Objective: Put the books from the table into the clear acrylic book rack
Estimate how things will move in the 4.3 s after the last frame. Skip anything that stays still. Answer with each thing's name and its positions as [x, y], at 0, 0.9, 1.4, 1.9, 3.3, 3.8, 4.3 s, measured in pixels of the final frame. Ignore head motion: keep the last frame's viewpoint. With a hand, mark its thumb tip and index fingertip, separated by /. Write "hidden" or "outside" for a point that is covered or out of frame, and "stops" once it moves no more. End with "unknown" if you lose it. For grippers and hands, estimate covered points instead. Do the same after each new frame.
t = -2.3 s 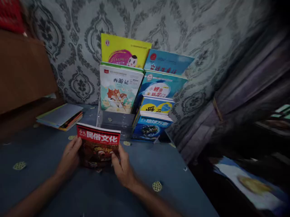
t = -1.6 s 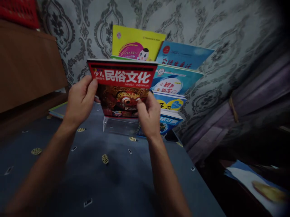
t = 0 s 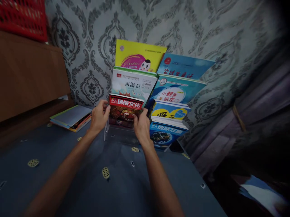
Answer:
gray notebook: [72, 115] [72, 115] [72, 115] [72, 115] [69, 114] [71, 122] [72, 123]
left hand: [109, 106]/[109, 105] [109, 110]/[111, 106] [109, 109]/[110, 103] [96, 108]/[96, 101] [64, 114]/[64, 117] [73, 118]/[70, 119] [70, 125]/[65, 118]
right hand: [136, 115]/[137, 110] [134, 115]/[135, 113] [133, 115]/[134, 113] [131, 114]/[131, 113] [96, 174]/[92, 177] stops

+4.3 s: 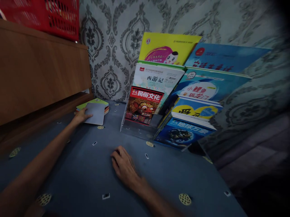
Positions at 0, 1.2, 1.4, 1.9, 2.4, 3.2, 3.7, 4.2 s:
gray notebook: [94, 113] [115, 152] [117, 153] [120, 152] [118, 153] stops
left hand: [92, 114]/[88, 108] [105, 142]/[107, 140] [106, 142]/[110, 137] [104, 141]/[110, 137] [105, 141]/[110, 137] [93, 163]/[101, 155] [95, 163]/[99, 156] [99, 163]/[113, 157]
right hand: [113, 158]/[111, 160] [125, 162]/[114, 156] [132, 164]/[120, 158] [104, 157]/[104, 144] [130, 158]/[130, 145] [128, 159]/[127, 146] [119, 193]/[121, 164] [129, 158]/[129, 145]

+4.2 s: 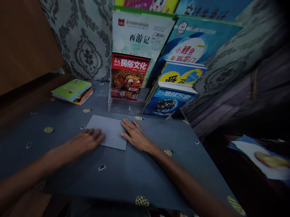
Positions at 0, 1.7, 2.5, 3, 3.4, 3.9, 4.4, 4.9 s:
gray notebook: [106, 131] [119, 117] [122, 111] [124, 77] [123, 87] [126, 109] [129, 107] [134, 67]
right hand: [120, 134]/[119, 122] [131, 125]/[130, 130] [135, 111]/[130, 110] [140, 84]/[136, 83] [135, 86]/[134, 93] [136, 103]/[136, 109] [147, 86]/[148, 96] [165, 53]/[157, 58]

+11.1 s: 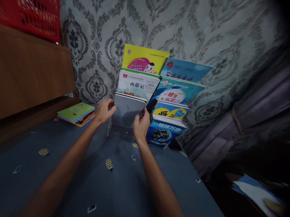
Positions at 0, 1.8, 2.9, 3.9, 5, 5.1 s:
green illustrated paperback: [76, 112] [72, 127] [101, 175] [98, 177] [113, 170] [115, 170]
left hand: [115, 106]/[114, 106] [66, 139]/[72, 138] [101, 176]/[106, 166] [89, 165]/[93, 151] [104, 152]/[103, 153] [99, 155]/[103, 155]
right hand: [138, 115]/[142, 106] [98, 168]/[94, 169] [112, 170]/[112, 154] [107, 207]/[101, 190] [116, 181]/[110, 170] [118, 178]/[113, 165]

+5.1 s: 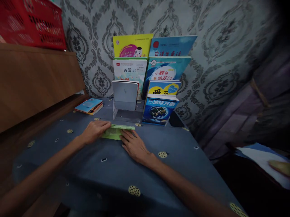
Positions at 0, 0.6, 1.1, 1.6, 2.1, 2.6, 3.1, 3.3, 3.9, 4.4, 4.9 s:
green illustrated paperback: [116, 132] [116, 144] [115, 144] [115, 147] [117, 149] [115, 147] [112, 146] [111, 144] [111, 141] stops
left hand: [106, 127]/[109, 128] [105, 147]/[110, 142] [100, 135]/[103, 131] [98, 146]/[102, 139] [102, 140]/[102, 136] [101, 140]/[103, 135] [101, 137]/[101, 133] [101, 131]/[101, 128] [104, 131]/[102, 130] [105, 130]/[96, 133] [103, 135]/[104, 133]
right hand: [123, 144]/[118, 136] [135, 134]/[131, 131] [104, 143]/[99, 138] [107, 129]/[105, 126] [108, 133]/[105, 129] [121, 146]/[120, 137] [119, 150]/[120, 139] [116, 152]/[119, 140] [118, 153]/[120, 141] [118, 152]/[119, 141] [121, 147]/[120, 137]

